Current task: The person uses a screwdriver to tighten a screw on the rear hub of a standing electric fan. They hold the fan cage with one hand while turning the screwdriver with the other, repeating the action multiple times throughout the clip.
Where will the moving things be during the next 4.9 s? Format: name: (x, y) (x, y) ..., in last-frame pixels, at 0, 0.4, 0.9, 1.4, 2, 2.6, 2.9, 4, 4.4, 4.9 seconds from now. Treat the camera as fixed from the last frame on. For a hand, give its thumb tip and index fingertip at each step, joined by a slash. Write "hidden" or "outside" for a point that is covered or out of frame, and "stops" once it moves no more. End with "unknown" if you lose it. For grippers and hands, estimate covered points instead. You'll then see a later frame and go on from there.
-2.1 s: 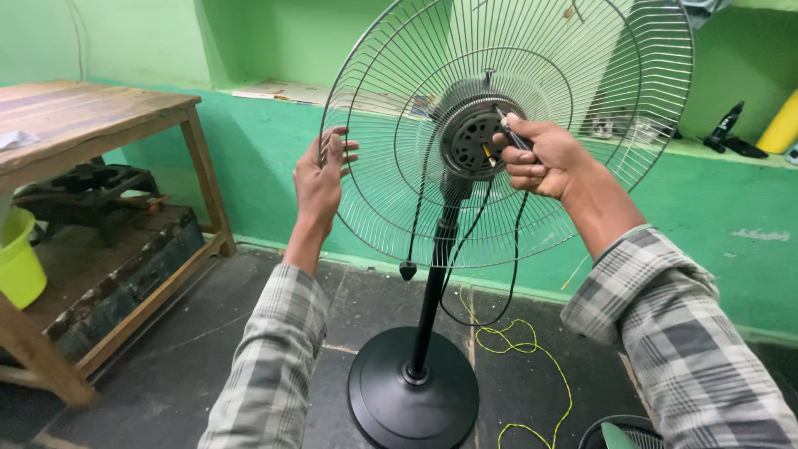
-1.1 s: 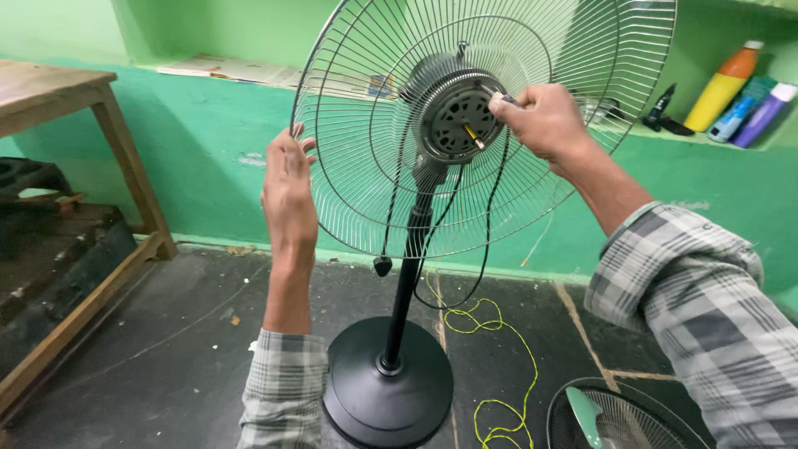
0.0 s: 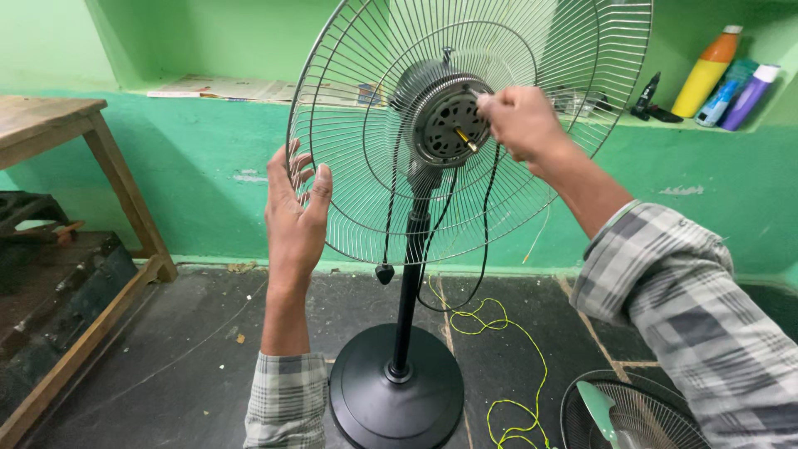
black-handled screwdriver: (491, 102) (491, 106) (495, 97) (493, 102) (491, 101) (501, 105) (496, 103) (505, 103) (489, 110) (488, 123)
right hand: (484, 101)/(484, 118) (486, 97)/(491, 135) (484, 95)/(507, 122) (482, 99)/(501, 128) (480, 101)/(499, 124) (481, 110)/(505, 110) (489, 97)/(498, 115) (485, 99)/(499, 99) (490, 97)/(488, 115) (491, 96)/(483, 118)

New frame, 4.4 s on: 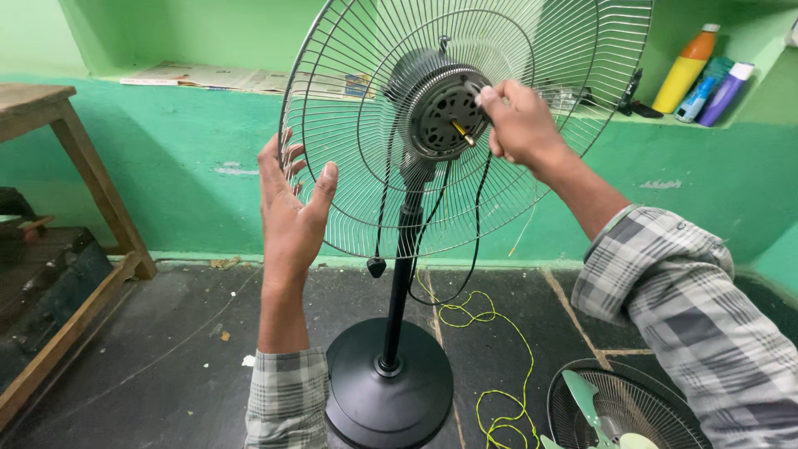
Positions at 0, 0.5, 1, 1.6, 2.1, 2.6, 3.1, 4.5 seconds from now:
black-handled screwdriver: (485, 105) (483, 117) (488, 120) (492, 112) (496, 97) stops
left hand: (334, 169)/(285, 132) (336, 169)/(287, 131) (318, 159)/(286, 133) (293, 164)/(285, 132) stops
right hand: (487, 92)/(484, 110) (488, 91)/(478, 113) (490, 87)/(476, 111) (486, 86)/(472, 108) (473, 98)/(494, 101) (475, 104)/(502, 99) (476, 106)/(509, 107) (476, 94)/(504, 98)

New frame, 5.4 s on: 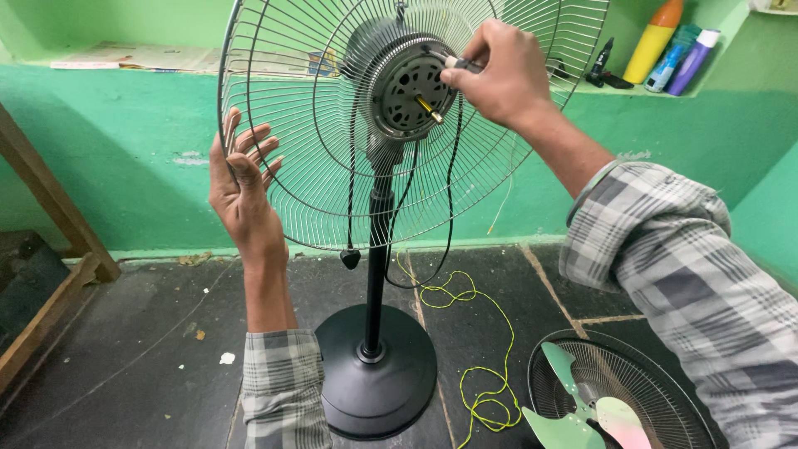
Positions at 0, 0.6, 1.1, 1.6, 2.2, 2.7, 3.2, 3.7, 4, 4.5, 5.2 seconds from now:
right hand: (446, 72)/(471, 63) (450, 58)/(460, 85) (450, 62)/(465, 85) (448, 64)/(466, 71) (444, 73)/(467, 67) (442, 73)/(462, 71) (444, 72)/(463, 72) (443, 74)/(464, 74) (442, 69)/(463, 68) (443, 69)/(452, 61) (444, 66)/(465, 61)

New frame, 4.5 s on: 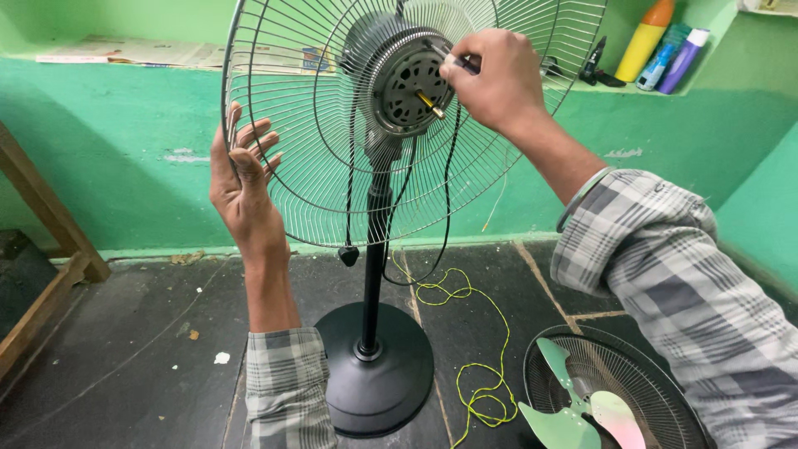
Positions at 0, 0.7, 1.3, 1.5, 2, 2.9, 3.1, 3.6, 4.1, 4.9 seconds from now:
black-handled screwdriver: (461, 64) (465, 62) (465, 61) (463, 67) (466, 68) (473, 70) (472, 70) (477, 83) (466, 97) (481, 114)
left hand: (240, 153)/(236, 110) (241, 154)/(238, 111) (239, 153)/(238, 111) (239, 153)/(238, 111) (240, 154)/(239, 111) (243, 153)/(241, 109) (246, 151)/(241, 110) (241, 152)/(237, 108) (221, 148)/(234, 126) (224, 153)/(238, 128)
right hand: (444, 67)/(452, 59) (444, 65)/(465, 59) (454, 63)/(481, 81) (447, 73)/(476, 64) (448, 75)/(477, 65) (459, 62)/(463, 67) (455, 64)/(461, 66) (467, 76)/(473, 81) (453, 98)/(457, 87) (468, 103)/(470, 100)

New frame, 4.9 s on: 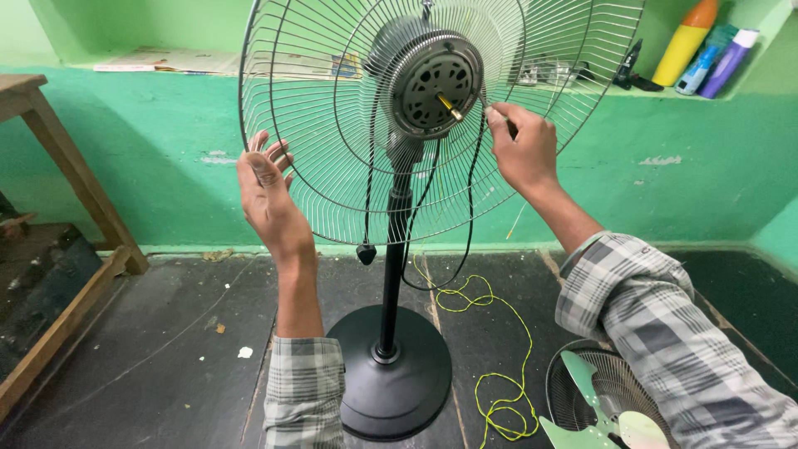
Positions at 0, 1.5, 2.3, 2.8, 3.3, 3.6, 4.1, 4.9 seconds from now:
right hand: (490, 110)/(493, 106) (490, 107)/(498, 132) (495, 107)/(480, 127) (488, 116)/(501, 118) (490, 109)/(508, 119) (497, 105)/(508, 125) (495, 103)/(500, 132) (491, 107)/(518, 110)

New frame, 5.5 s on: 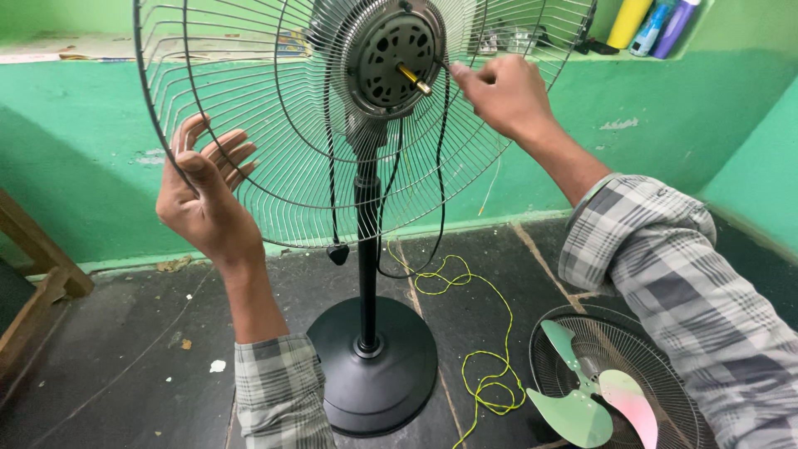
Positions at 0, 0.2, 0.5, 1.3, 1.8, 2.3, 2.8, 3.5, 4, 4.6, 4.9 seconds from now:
black-handled screwdriver: (471, 75) (471, 78) (463, 81) (420, 145) (407, 169) (405, 158) (403, 152) (423, 150) (419, 134) stops
right hand: (453, 72)/(481, 102) (453, 78)/(473, 91) (456, 69)/(459, 92) (407, 145)/(404, 128) (406, 139)/(392, 139) (408, 137)/(392, 139) (408, 133)/(391, 138) (414, 117)/(407, 149) (400, 131)/(421, 140) (404, 136)/(426, 146) (408, 130)/(422, 156)

